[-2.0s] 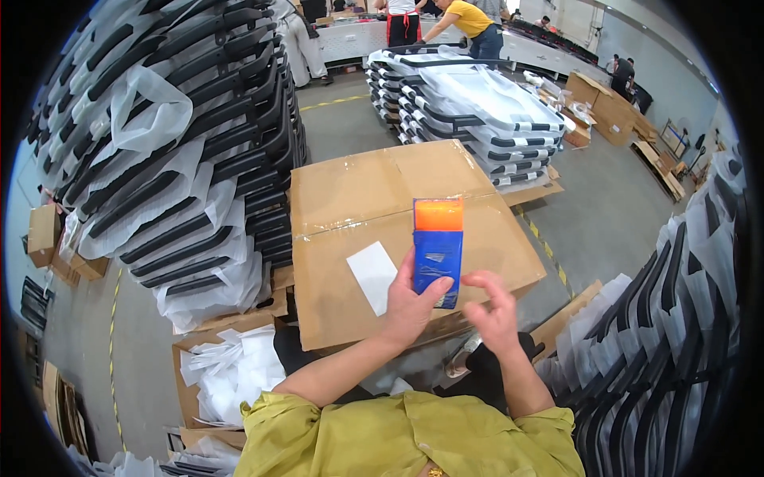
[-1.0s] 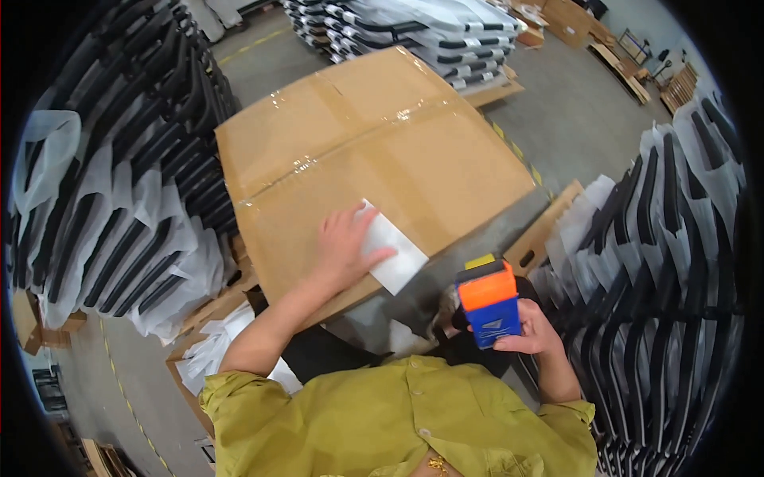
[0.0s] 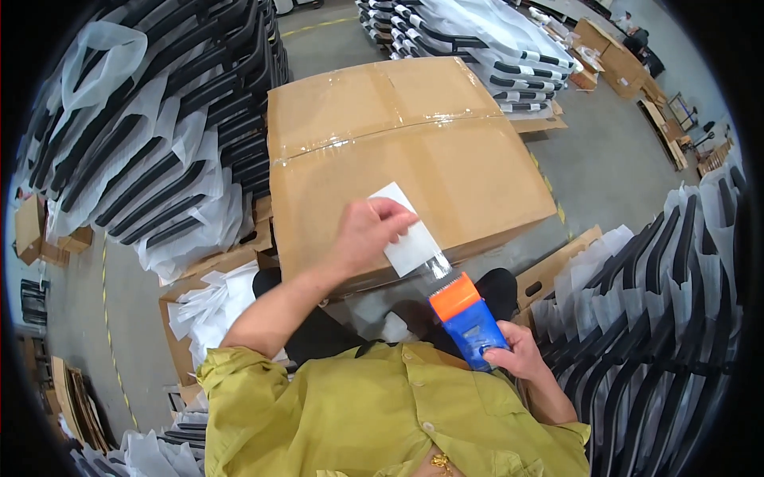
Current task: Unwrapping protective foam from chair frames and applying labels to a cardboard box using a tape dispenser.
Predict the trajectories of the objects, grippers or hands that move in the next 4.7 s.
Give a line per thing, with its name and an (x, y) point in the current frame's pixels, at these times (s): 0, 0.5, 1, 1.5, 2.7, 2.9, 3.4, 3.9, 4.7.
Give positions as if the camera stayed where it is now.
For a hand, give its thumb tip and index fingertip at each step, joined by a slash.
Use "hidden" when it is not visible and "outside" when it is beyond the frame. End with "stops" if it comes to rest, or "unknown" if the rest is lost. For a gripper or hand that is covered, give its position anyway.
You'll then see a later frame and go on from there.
blue and orange tape dispenser: (468, 320) (451, 323) (443, 309) (447, 323) (478, 307) (487, 298) (479, 276) (483, 285) (491, 309)
white foam sheet: (405, 231) (405, 231) (405, 231) (403, 240) (290, 96) (292, 95) (295, 108) stops
left hand: (412, 217)/(409, 223) (399, 205)/(391, 199) (376, 191)/(365, 177) (417, 258)/(423, 262) (280, 117)/(273, 103) (286, 117)/(279, 106) (283, 122)/(266, 117) (280, 122)/(267, 126) (342, 69)/(341, 57)
right hand: (485, 357)/(482, 344) (470, 343)/(465, 343) (460, 326)/(455, 329) (466, 341)/(460, 337) (503, 313)/(487, 311) (510, 308)/(498, 307) (503, 301)/(492, 302) (504, 311)/(493, 310) (513, 323)/(502, 324)

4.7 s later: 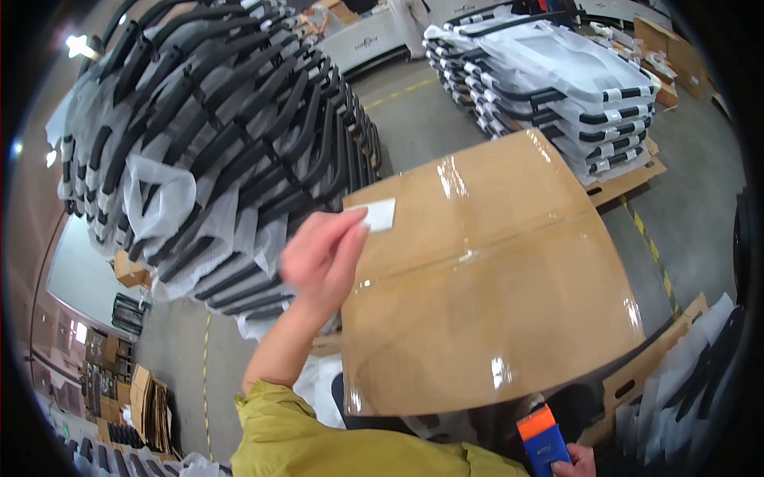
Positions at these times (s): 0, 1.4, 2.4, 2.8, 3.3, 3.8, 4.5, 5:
blue and orange tape dispenser: (544, 444) outside (615, 384) (549, 396) (512, 432) (551, 463) (559, 446) (526, 454)
white foam sheet: (372, 217) (372, 217) (372, 217) (372, 217) (372, 217) (372, 217) (363, 208) (355, 208)
bunch of white foam sheets: hidden hidden hidden (342, 377) (272, 396) (472, 258) (492, 265) (492, 265)
right hand: (558, 465)/(553, 458) (302, 441)/(314, 455) (642, 410)/(639, 374) (568, 428)/(572, 394) (529, 465)/(531, 424) outside/(563, 457) (566, 473)/(573, 444) outside/(535, 459)

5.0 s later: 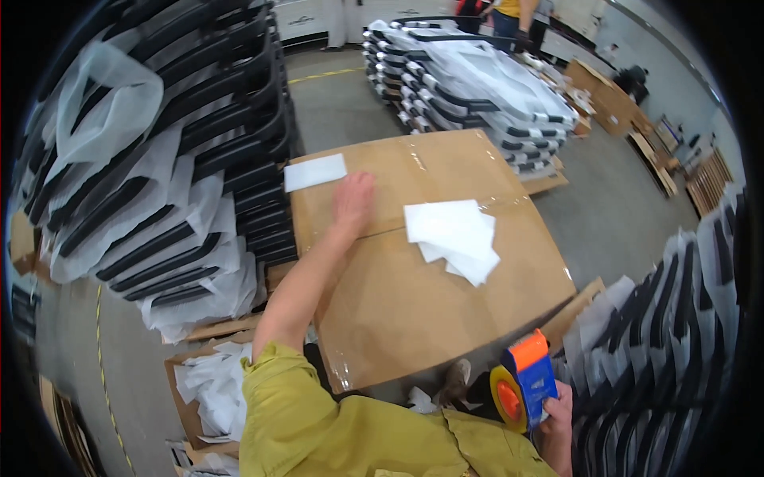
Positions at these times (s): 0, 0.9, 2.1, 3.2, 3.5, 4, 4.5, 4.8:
blue and orange tape dispenser: (528, 382) (526, 396) (479, 425) (479, 423) (476, 422) (478, 424) (465, 422) (475, 418)
white foam sheet: hidden (404, 315) (432, 326) stops
left hand: (377, 191)/(374, 183) (394, 321)/(390, 297) (459, 395)/(458, 396) (459, 389)/(460, 391) (454, 389)/(454, 385) (445, 363)/(442, 364) (418, 286)/(413, 284) (404, 293)/(398, 289)
right hand: (548, 399)/(533, 386) (547, 412)/(527, 398) (498, 446)/(491, 432) (498, 448)/(492, 432) (495, 447)/(489, 432) (494, 450)/(489, 437) (481, 438)/(470, 432) (493, 432)/(481, 425)

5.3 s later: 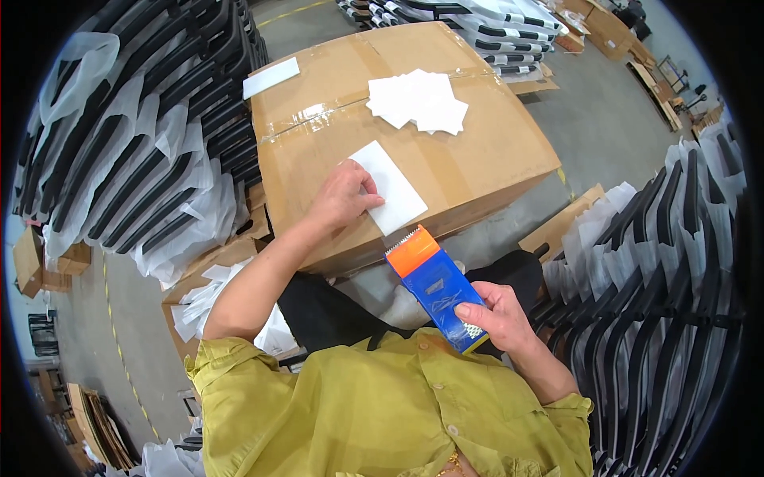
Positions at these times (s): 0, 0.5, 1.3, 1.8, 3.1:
blue and orange tape dispenser: (437, 287) (443, 289) (455, 244) (452, 245) (460, 282)
white foam sheet: (388, 187) (390, 185) (388, 183) (387, 183) (404, 183)
left hand: (377, 201)/(369, 194) (375, 179)/(367, 179) (370, 157)/(363, 164) (369, 162)/(363, 167) (420, 202)/(424, 201)
right hand: (459, 309)/(449, 305) (469, 313)/(458, 306) (477, 253)/(465, 253) (472, 250)/(461, 255) (481, 310)/(472, 299)

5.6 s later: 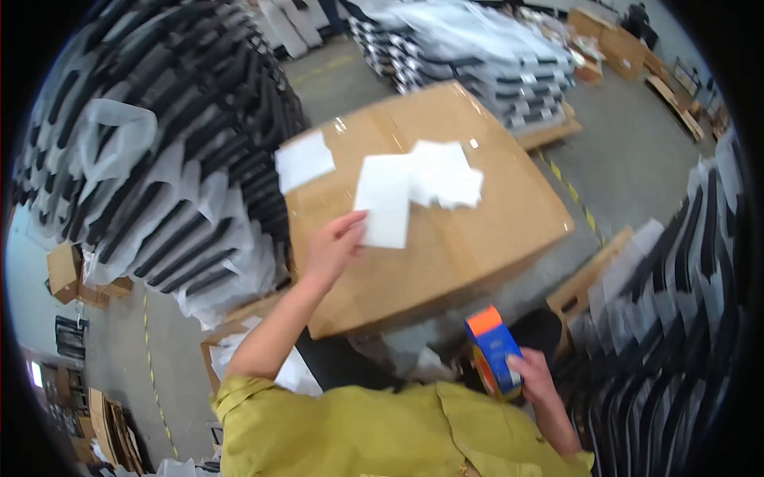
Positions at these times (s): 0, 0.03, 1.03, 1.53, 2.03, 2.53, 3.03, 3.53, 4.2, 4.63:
blue and orange tape dispenser: (494, 352) (493, 350) (441, 377) (426, 378) (427, 378) (419, 369) (422, 374) (412, 344) (430, 368) (447, 379)
white foam sheet: (383, 200) (379, 224) (380, 267) (380, 267) (380, 267) (380, 267) (380, 267) (389, 262) (383, 295) (360, 273)
left hand: (368, 231)/(367, 215) (361, 251)/(360, 237) (407, 328)/(412, 339) (390, 337)/(397, 346) (382, 329)/(391, 341) (390, 323)/(391, 321) (366, 248)/(363, 249) (375, 236)/(371, 228) (386, 308)/(404, 313) (374, 283)/(382, 278)
right hand: (509, 359)/(495, 360) (511, 361)/(497, 361) (461, 410)/(461, 389) (446, 413)/(446, 390) (445, 413)/(444, 390) (436, 403)/(437, 390) (434, 399)/(433, 389) (422, 358)/(422, 357) (446, 382)/(443, 377) (464, 404)/(463, 392)

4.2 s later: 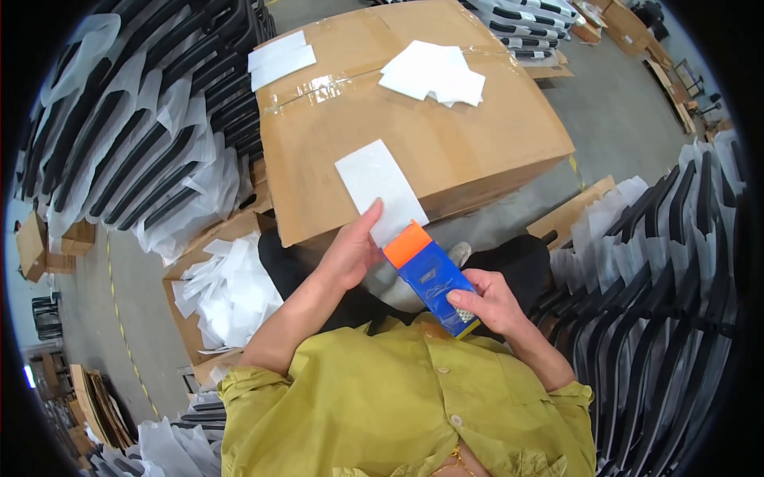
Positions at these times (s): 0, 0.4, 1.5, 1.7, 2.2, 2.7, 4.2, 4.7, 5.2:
blue and orange tape dispenser: (431, 278) (451, 292) (464, 270) (462, 271) (469, 269) (468, 267) (484, 272) (477, 292) (460, 290)
white foam sheet: (380, 191) (358, 159) (299, 84) (299, 82) (289, 87) stops
left hand: (381, 206)/(399, 216) (371, 175)/(377, 173) (303, 102)/(285, 94) (302, 103)/(283, 100) (334, 75)/(312, 52) (323, 77)/(307, 63) (388, 197)/(367, 157) (453, 246)/(453, 251) (434, 234)/(436, 247)
right hand: (452, 295)/(445, 291) (472, 322)/(467, 309) (479, 266)/(471, 275) (479, 267)/(471, 277) (484, 271)/(475, 278) (482, 270)/(474, 278) (507, 298)/(493, 287) (501, 329)/(494, 306) (486, 328)/(483, 309)

